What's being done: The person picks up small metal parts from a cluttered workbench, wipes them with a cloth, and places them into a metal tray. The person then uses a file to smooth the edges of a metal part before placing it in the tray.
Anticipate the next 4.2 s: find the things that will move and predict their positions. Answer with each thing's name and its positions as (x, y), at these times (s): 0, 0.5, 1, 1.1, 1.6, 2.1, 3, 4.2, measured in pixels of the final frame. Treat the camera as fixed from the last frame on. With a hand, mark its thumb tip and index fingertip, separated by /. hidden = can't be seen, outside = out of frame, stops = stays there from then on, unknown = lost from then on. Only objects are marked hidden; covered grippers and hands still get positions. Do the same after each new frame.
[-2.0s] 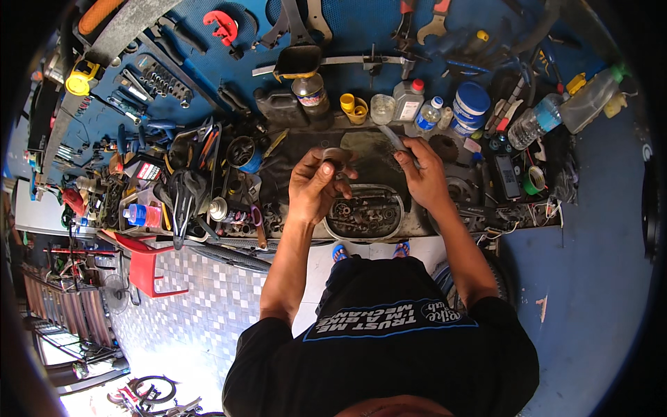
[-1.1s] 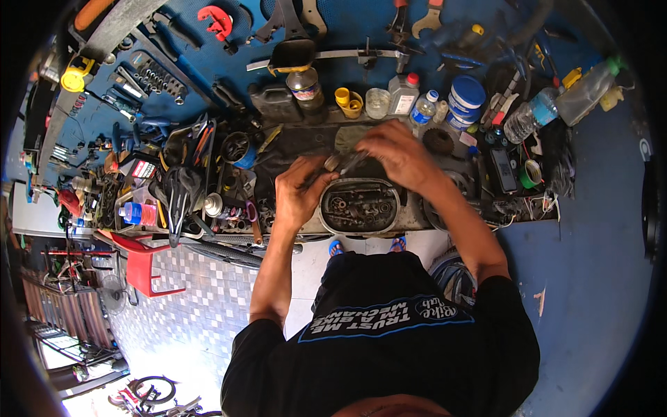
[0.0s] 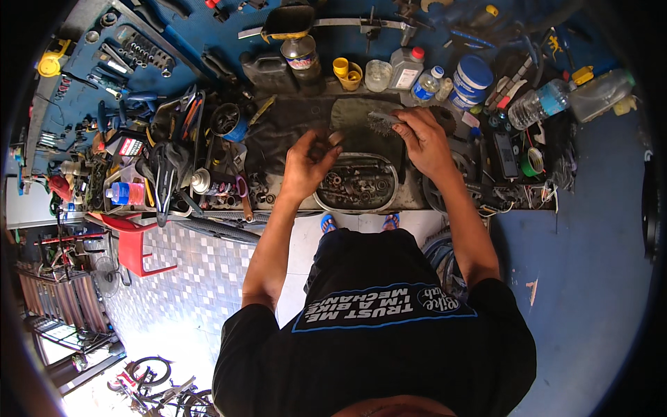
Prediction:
small round metal part: (333, 139) (336, 146) (367, 181) (362, 179) (340, 172) (343, 165) (338, 161) (337, 155)
grey wire brush: (388, 120) (362, 133) (409, 126) (409, 133) (416, 140) (413, 138) (405, 140) (359, 145)
left hand: (336, 151)/(330, 135) (340, 158)/(331, 147) (367, 187)/(363, 174) (378, 196)/(374, 184) (337, 188)/(346, 177) (344, 175)/(342, 164) (344, 171)/(336, 155) (341, 164)/(335, 150)
right hand: (395, 127)/(394, 115) (377, 141)/(372, 130) (413, 137)/(415, 127) (413, 143)/(416, 134) (420, 151)/(422, 141) (415, 149)/(417, 139) (408, 149)/(409, 139) (377, 146)/(368, 137)

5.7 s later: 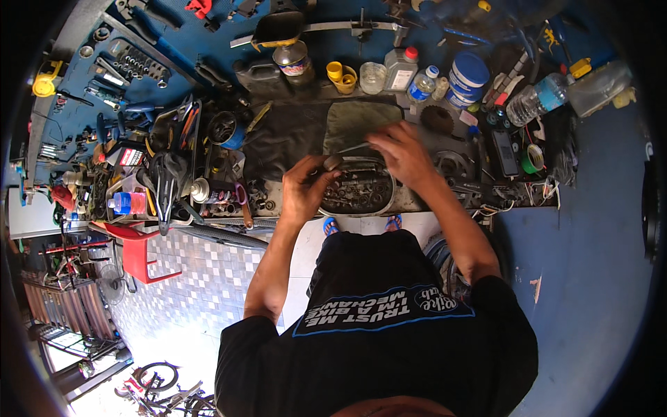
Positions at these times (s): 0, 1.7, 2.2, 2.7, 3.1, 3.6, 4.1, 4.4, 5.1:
small round metal part: (331, 163) (336, 171) (335, 155) (331, 165) (333, 167) (336, 170) (340, 165) stops
grey wire brush: (356, 147) (366, 144) (391, 130) (342, 164) (342, 172) (341, 181) (356, 164) (386, 136) (374, 146)
right hand: (370, 152)/(362, 142) (382, 146)/(378, 137) (395, 138)/(398, 126) (365, 158)/(359, 146) (367, 170)/(351, 159) (373, 167)/(364, 157) (378, 160)/(368, 148) (396, 144)/(395, 133) (381, 154)/(380, 143)

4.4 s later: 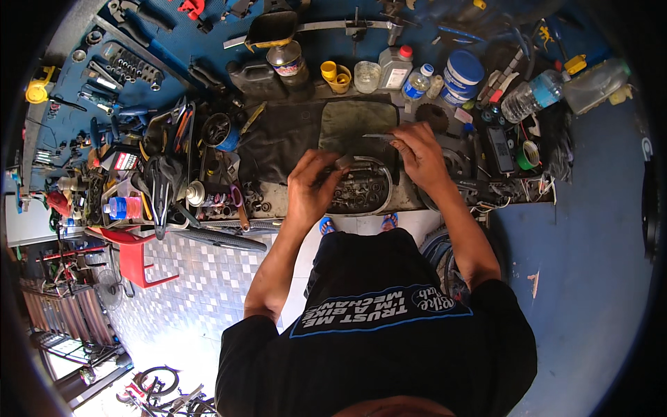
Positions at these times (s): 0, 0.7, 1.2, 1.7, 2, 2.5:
grey wire brush: (382, 137) (371, 147) (341, 165) (345, 164) (349, 163) (354, 152)
right hand: (392, 144)/(391, 133) (378, 155)/(376, 144) (360, 168)/(351, 155) (372, 167)/(360, 153) (371, 159)/(366, 147) (369, 154)/(365, 143)

